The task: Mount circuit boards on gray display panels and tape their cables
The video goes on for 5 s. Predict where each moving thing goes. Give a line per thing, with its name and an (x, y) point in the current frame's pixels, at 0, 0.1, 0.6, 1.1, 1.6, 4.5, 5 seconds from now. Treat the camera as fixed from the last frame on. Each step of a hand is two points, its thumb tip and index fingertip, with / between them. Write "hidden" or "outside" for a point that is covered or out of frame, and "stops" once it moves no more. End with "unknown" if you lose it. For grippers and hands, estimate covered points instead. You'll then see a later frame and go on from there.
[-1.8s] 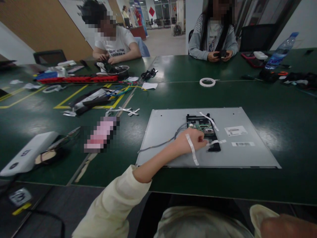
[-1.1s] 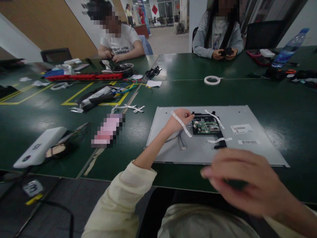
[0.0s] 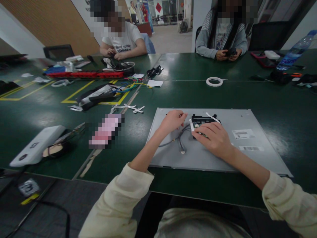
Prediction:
left hand: (187, 115)/(184, 122) (188, 114)/(185, 121) (187, 119)/(188, 117) (184, 121)/(186, 120) (187, 121)/(190, 120) unknown
right hand: (198, 136)/(194, 135) (197, 136)/(193, 135) (196, 137)/(191, 135) (191, 141)/(188, 140) (191, 140)/(188, 140) (193, 144)/(189, 143) (192, 143)/(188, 142)

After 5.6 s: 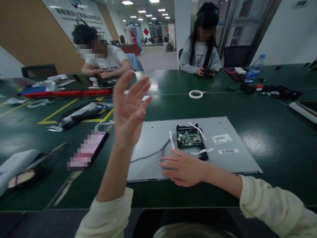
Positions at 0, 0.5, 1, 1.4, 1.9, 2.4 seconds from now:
gray display panel: (191, 147) (193, 146) (224, 144) (243, 136) (257, 132) (266, 130)
green circuit board in black bracket with cables: (190, 139) (190, 139) (212, 131) (233, 127) (254, 125) (268, 126)
white tape strip: (172, 140) (172, 140) (195, 123) (216, 117) hidden hidden
white tape strip: (199, 130) (199, 130) (222, 125) (244, 123) hidden hidden
white tape strip: (202, 151) (202, 151) (217, 144) (235, 139) hidden hidden
left hand: (143, 111)/(133, 74) (160, 128)/(160, 123) (162, 129)/(163, 123) (166, 132)/(166, 126) (168, 134)/(168, 128) (171, 136)/(171, 128)
right hand: (172, 181)/(166, 174) (171, 178)/(168, 167) (188, 149)/(189, 144) (203, 133)/(207, 128) (220, 123)/(225, 119) (232, 118)/(239, 113)

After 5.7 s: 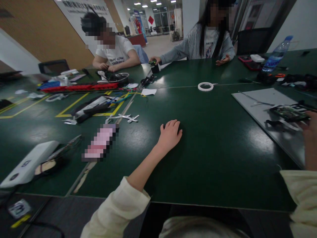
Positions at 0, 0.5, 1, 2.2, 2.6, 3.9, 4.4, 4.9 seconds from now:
green circuit board in black bracket with cables: hidden hidden (227, 123) (207, 138) stops
white tape strip: hidden hidden (203, 124) (187, 138) (189, 139) (189, 139) (189, 139) hidden
white tape strip: hidden hidden hidden hidden hidden hidden (233, 103) (182, 142)
white tape strip: hidden hidden (238, 142) (223, 155) stops
left hand: (181, 130)/(181, 123) (181, 130)/(181, 123) (172, 123)/(172, 113) (149, 108)/(157, 109) (155, 109)/(160, 110) (160, 111)/(162, 112) (155, 109)/(155, 107) (197, 136)/(201, 124)

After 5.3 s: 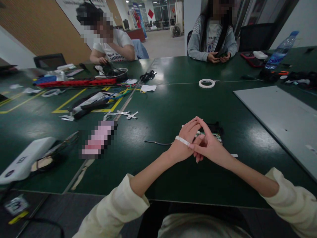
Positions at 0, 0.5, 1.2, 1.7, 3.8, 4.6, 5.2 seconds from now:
gray display panel: (287, 122) (287, 122) hidden hidden (276, 126) (244, 134) (240, 132)
green circuit board in black bracket with cables: (213, 134) (213, 134) (210, 136) (207, 136) (197, 122) stops
white tape strip: (183, 141) (186, 145) (190, 146) (189, 144) (173, 136) stops
white tape strip: (235, 155) (235, 155) (235, 155) (235, 155) (235, 155) (235, 155) (215, 156)
left hand: (203, 138)/(206, 125) (200, 148)/(199, 118) (202, 148)/(203, 118) (203, 148)/(203, 117) (190, 136)/(181, 104) (189, 136)/(180, 106) (189, 137)/(182, 107)
right hand: (191, 147)/(198, 120) (242, 110)/(251, 99) unknown

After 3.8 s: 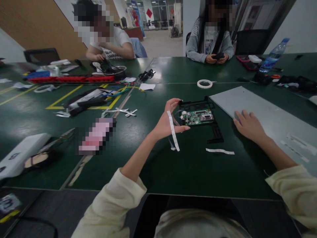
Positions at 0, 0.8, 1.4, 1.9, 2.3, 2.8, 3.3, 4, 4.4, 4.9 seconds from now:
gray display panel: (267, 124) (240, 131) (235, 130) (235, 130) (235, 130) (221, 135) (213, 138) stops
green circuit board in black bracket with cables: (197, 116) (196, 116) (196, 118) (196, 118) (196, 120) (199, 123) (203, 128) (205, 130) stops
white tape strip: (173, 131) (172, 131) (174, 132) (174, 132) (175, 133) (178, 134) (185, 137) (188, 143) (187, 142) (182, 132)
white tape strip: (220, 151) (220, 151) (213, 151) (244, 104) (245, 105) (229, 107) (218, 108) (217, 108) (221, 104) (219, 106)
left hand: (189, 131)/(181, 101) (188, 132)/(181, 102) (188, 133)/(182, 104) (188, 133)/(182, 105) (189, 133)/(183, 105) (192, 135)/(187, 107) (198, 139)/(194, 113) (200, 142)/(197, 114) (199, 142)/(194, 111) (190, 121)/(185, 105)
right hand: (235, 122)/(236, 112) (220, 143)/(211, 135) (216, 152)/(216, 154) (245, 110)/(244, 110) (246, 111)/(247, 108) (230, 114)/(231, 110) (220, 116)/(220, 112) (219, 116)/(218, 111) (221, 113)/(222, 107) (223, 111)/(220, 112)

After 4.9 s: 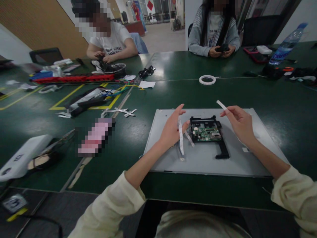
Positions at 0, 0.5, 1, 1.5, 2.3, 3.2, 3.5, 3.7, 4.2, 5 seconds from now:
white tape strip: (181, 136) (183, 142) (190, 125) (203, 126) (212, 136) (225, 147) stops
white tape strip: (222, 105) (217, 109) (216, 112) (217, 112) (222, 121) (231, 129) (232, 128) (230, 128) (226, 131) (239, 128)
left hand: (190, 124)/(185, 106) (185, 122)/(191, 114) (186, 126)/(184, 102) (195, 132)/(193, 107) (205, 136)/(202, 141) (216, 148)/(218, 136) (216, 147)/(219, 136) (216, 148)/(219, 136) (216, 148)/(219, 138) (211, 148)/(213, 139)
right hand: (227, 111)/(223, 112) (222, 114)/(218, 114) (213, 130)/(213, 114) (213, 129)/(214, 115) (220, 135)/(219, 123) (233, 143)/(234, 134) (233, 142)/(234, 134) (233, 143)/(233, 135) (230, 145)/(229, 137) (241, 142)/(243, 132)

